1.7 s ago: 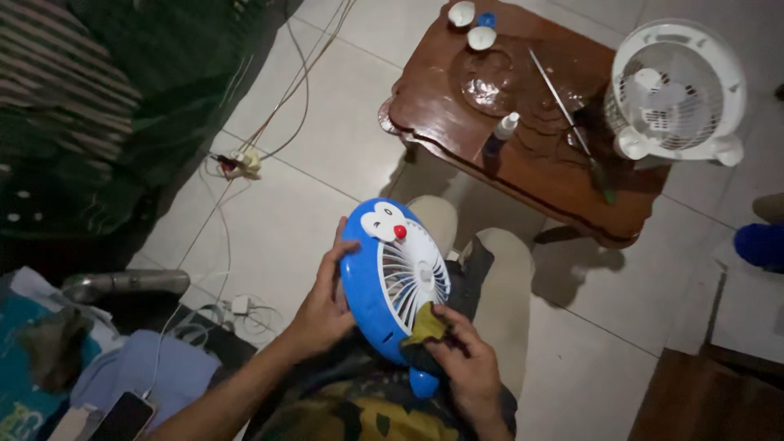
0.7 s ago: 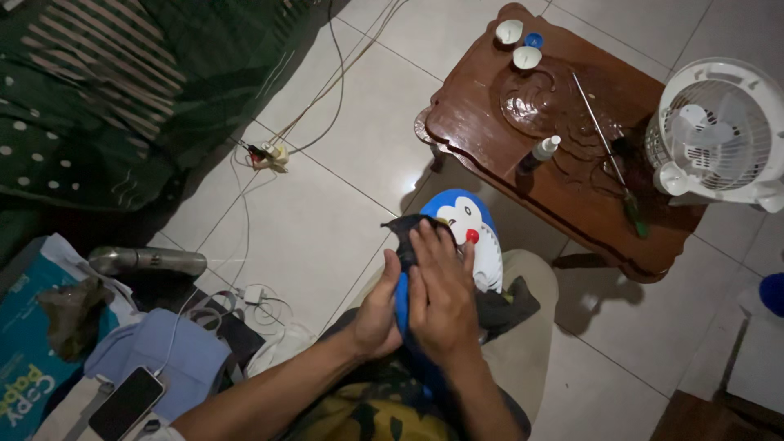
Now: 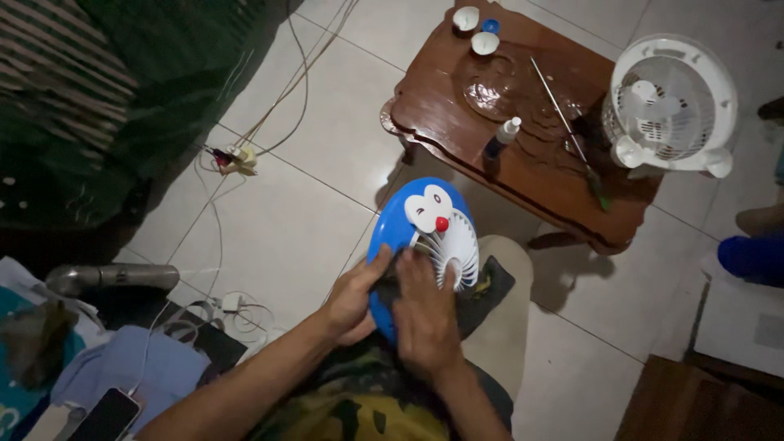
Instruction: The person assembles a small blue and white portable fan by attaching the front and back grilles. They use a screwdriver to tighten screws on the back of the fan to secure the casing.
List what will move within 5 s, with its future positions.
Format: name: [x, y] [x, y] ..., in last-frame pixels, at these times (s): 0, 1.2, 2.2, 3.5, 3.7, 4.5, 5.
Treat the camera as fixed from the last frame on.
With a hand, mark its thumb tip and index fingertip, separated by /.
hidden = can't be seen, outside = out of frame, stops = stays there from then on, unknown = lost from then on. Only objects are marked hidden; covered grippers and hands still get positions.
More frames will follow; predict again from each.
blue Doraemon front fan grille: [425, 255] [397, 254] [406, 275] [397, 119] [407, 107] [421, 108] [412, 114]
dark grey and yellow cloth: [472, 294] [453, 293] [519, 285] [555, 299] [612, 247] [529, 142] [531, 104]
left hand: [379, 250]/[408, 245] [372, 262]/[378, 253] [374, 285]/[384, 268] [358, 135]/[360, 115] [368, 117]/[372, 101] [379, 105]/[392, 104] [370, 114]/[383, 112]
right hand: [400, 304]/[405, 263] [381, 316]/[379, 285] [482, 242]/[474, 239] [608, 272]/[594, 247] [664, 216]/[652, 196] [533, 91]/[537, 90] [559, 48]/[560, 46]

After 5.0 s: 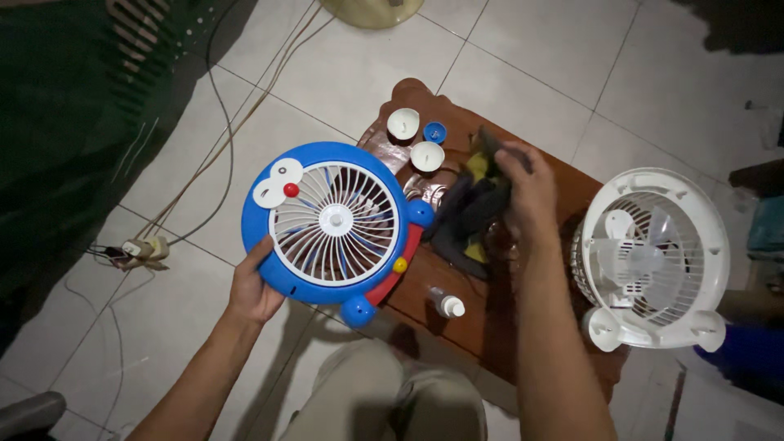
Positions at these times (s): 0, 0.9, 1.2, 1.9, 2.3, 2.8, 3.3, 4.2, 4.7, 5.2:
blue Doraemon front fan grille: [328, 225] [328, 244] [309, 247] [212, 264] [213, 271] [239, 260] [263, 252] [250, 260] [351, 352] [516, 410]
dark grey and yellow cloth: [475, 208] [472, 157] [480, 153] [378, 216] [361, 216] [349, 228] [350, 204] stops
small spray bottle: [446, 303] [446, 303] [446, 303] [446, 303] [446, 303] [446, 303] [446, 269] [359, 201] [354, 181] [354, 181]
left hand: [269, 237]/[293, 223] [268, 258]/[292, 247] [249, 263]/[274, 248] [137, 300]/[168, 272] [141, 304]/[177, 283] [169, 289]/[205, 269] [199, 277]/[233, 258] [179, 287]/[213, 267] [261, 322]/[305, 319] [495, 372]/[503, 355]
right hand: [502, 153]/[505, 144] [526, 94]/[523, 90] [540, 86]/[537, 87] [314, 192]/[317, 153] [355, 233]/[360, 198] [369, 236]/[381, 194] [452, 269]/[473, 255] [349, 212]/[375, 170] [484, 367]/[449, 333] outside/[585, 408]

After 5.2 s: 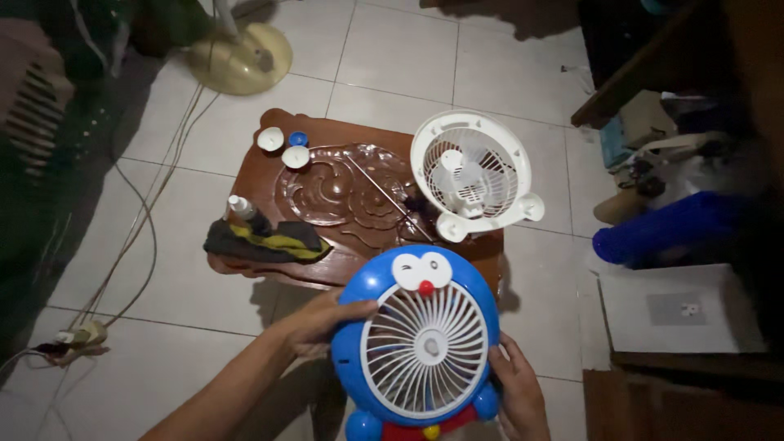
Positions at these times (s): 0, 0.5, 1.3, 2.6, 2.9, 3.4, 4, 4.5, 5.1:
blue Doraemon front fan grille: [419, 343] [461, 341] [523, 332] [514, 344] [514, 395] [471, 392] [364, 374] [358, 378] [339, 391]
white rear fan housing with blades: [472, 174] [472, 174] [474, 176] [314, 365] [278, 439] outside outside outside outside
left hand: [374, 305]/[390, 300] [402, 223]/[400, 225] [434, 197]/[430, 187] [254, 376]/[268, 331] [228, 427]/[248, 382] outside/[261, 400] [245, 438]/[260, 393] [246, 420]/[237, 364] outside/[243, 440]
right hand: [492, 347]/[485, 331] [528, 353]/[513, 345] [565, 355]/[537, 345] [628, 414]/[605, 374] outside/[564, 410] outside/[500, 418] [446, 393]/[437, 380] [435, 396]/[428, 386] [426, 407]/[444, 393]

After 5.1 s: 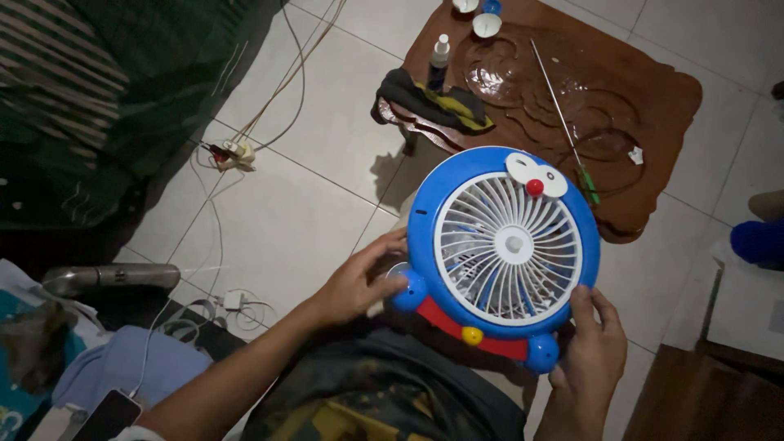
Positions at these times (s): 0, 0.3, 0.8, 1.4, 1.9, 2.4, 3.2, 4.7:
blue Doraemon front fan grille: [505, 245] [508, 248] [684, 319] [714, 345] [716, 322] [716, 322] [519, 396] [730, 350]
white rear fan housing with blades: [407, 251] [397, 272] [485, 259] [451, 222] [461, 199] [475, 194] [471, 189] [474, 200]
left hand: [403, 279]/[413, 251] [417, 331]/[414, 253] [439, 173]/[463, 188] [380, 189]/[390, 180] [382, 181]/[392, 166] [387, 177]/[395, 162] [390, 174]/[400, 156] [415, 172]/[430, 161]
right hand: [583, 287]/[587, 288] [581, 294]/[589, 290] [629, 326]/[592, 296] [613, 335]/[568, 289] [621, 297]/[605, 272] [620, 319]/[591, 295] [562, 329]/[573, 272] [638, 310]/[605, 275]

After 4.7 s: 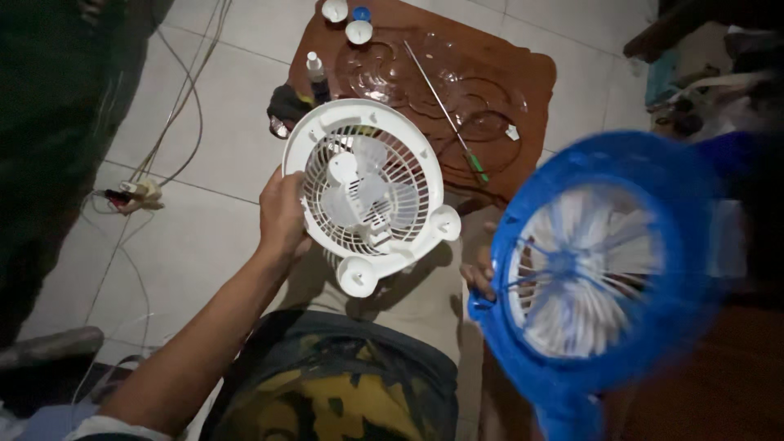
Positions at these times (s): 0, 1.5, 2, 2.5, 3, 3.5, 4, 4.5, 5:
blue Doraemon front fan grille: [594, 269] [542, 162] [557, 181] [468, 216] [438, 222] [422, 223] [403, 222] [401, 216] [398, 218]
white rear fan housing with blades: [364, 190] [417, 254] [408, 210] [382, 220] [359, 226] [342, 241] [327, 170] [327, 169] [339, 151]
left hand: [300, 175]/[314, 162] [369, 238]/[413, 201] [339, 191]/[327, 151] [354, 192]/[363, 157] [362, 193]/[363, 154] [340, 174]/[355, 165] [339, 239]/[309, 197] [349, 230]/[307, 189] [346, 224]/[307, 188]
right hand: [523, 256]/[494, 232] [573, 214]/[545, 196] [581, 230]/[552, 213] [531, 230]/[509, 231] [500, 229]/[485, 237] [484, 227]/[476, 236] [469, 229]/[478, 233] [463, 227]/[476, 222] [460, 224]/[476, 222]

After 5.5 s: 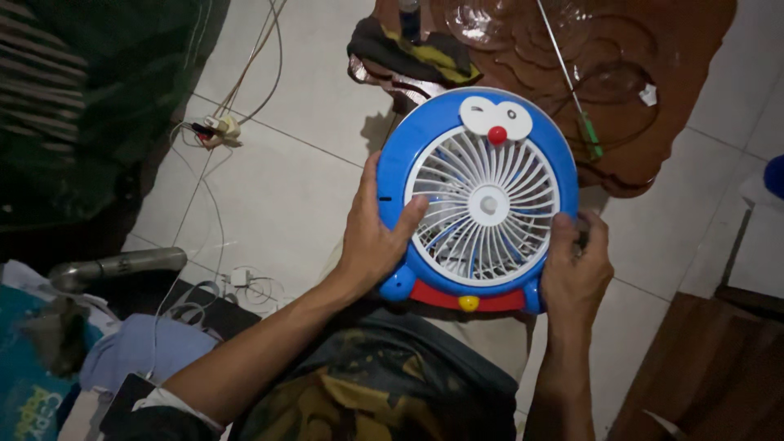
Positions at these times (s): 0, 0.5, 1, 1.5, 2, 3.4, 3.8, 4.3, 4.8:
white rear fan housing with blades: [490, 89] hidden hidden hidden hidden [582, 231] hidden hidden hidden
left hand: [423, 198]/[380, 147] [417, 193]/[378, 146] [414, 198]/[380, 150] [418, 202]/[376, 151] [386, 254]/[366, 211] [387, 301]/[369, 244] [390, 308]/[373, 248] [391, 305]/[370, 246] [389, 301]/[370, 243]
right hand: [562, 215]/[582, 211] [564, 218]/[579, 209] [565, 236]/[585, 222] [572, 230]/[586, 214] [542, 305]/[571, 256] [515, 336]/[548, 296] [520, 338]/[550, 299] [521, 336]/[553, 296] [525, 334]/[557, 297]

